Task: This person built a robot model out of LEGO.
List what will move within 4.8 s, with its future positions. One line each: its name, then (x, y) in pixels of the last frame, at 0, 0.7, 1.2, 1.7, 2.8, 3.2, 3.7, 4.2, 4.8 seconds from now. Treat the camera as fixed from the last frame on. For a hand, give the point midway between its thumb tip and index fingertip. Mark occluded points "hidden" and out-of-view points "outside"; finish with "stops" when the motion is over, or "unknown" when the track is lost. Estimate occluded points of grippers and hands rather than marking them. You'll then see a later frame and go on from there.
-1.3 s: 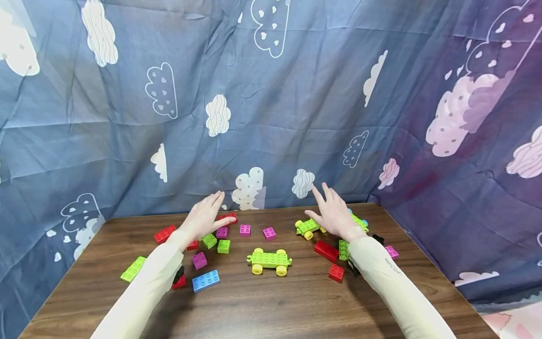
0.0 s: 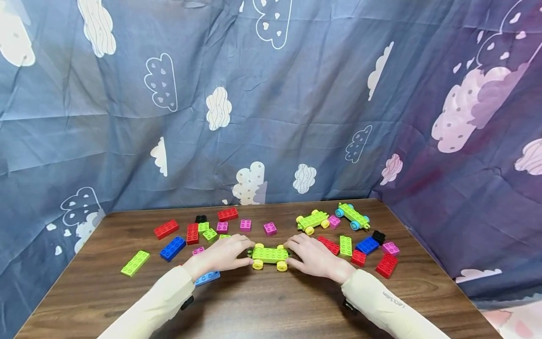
left hand: (262, 254) (263, 258) (264, 258) (265, 257) (259, 254) (260, 254) (263, 251) (263, 252) (256, 234)
right hand: (293, 253) (293, 258) (295, 266) (295, 270) (289, 270) stops

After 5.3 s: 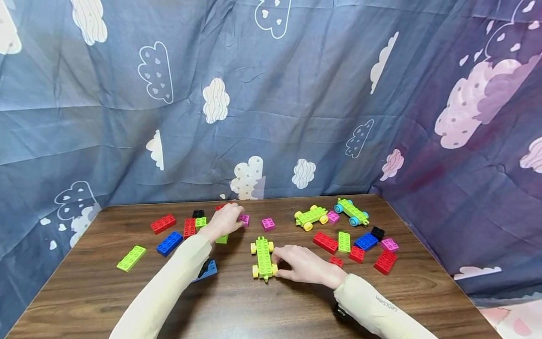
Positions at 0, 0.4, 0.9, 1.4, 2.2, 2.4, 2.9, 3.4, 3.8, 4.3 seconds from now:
pink square brick: (244, 219) (244, 220) (244, 220) (243, 221) (248, 226) (250, 229) (255, 236) (260, 242) stops
left hand: (252, 218) (252, 221) (252, 223) (251, 222) (256, 227) (258, 230) (263, 238) (269, 244) stops

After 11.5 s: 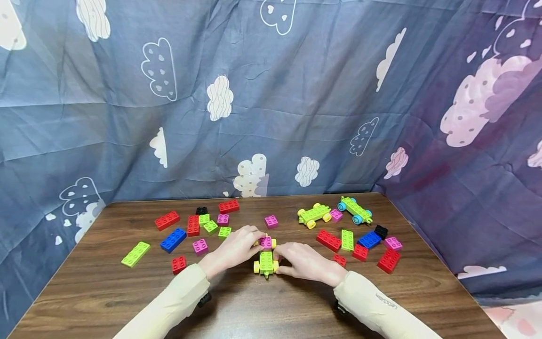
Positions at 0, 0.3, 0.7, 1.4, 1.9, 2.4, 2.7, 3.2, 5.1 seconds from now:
left hand: (273, 243) (273, 243) (273, 243) (272, 244) (269, 243) (238, 227) (198, 218) (152, 242) unknown

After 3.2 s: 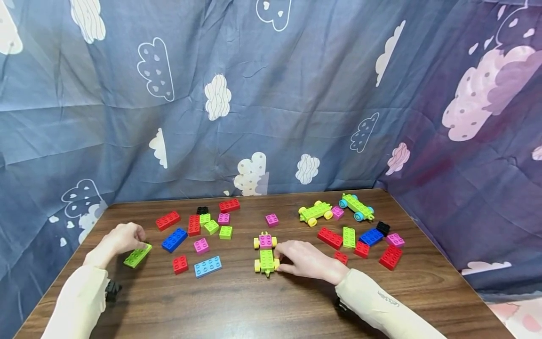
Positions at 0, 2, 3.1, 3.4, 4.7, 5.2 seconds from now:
flat lime green rectangular plate: (137, 255) hidden (208, 230) (221, 231) (257, 238) (260, 240)

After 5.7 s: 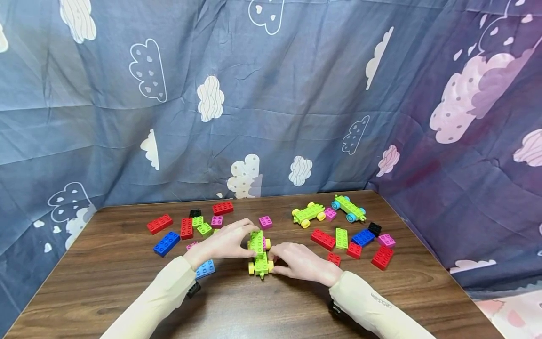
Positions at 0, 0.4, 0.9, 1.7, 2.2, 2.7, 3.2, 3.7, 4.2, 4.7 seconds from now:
right hand: (280, 267) (281, 264) (278, 253) stops

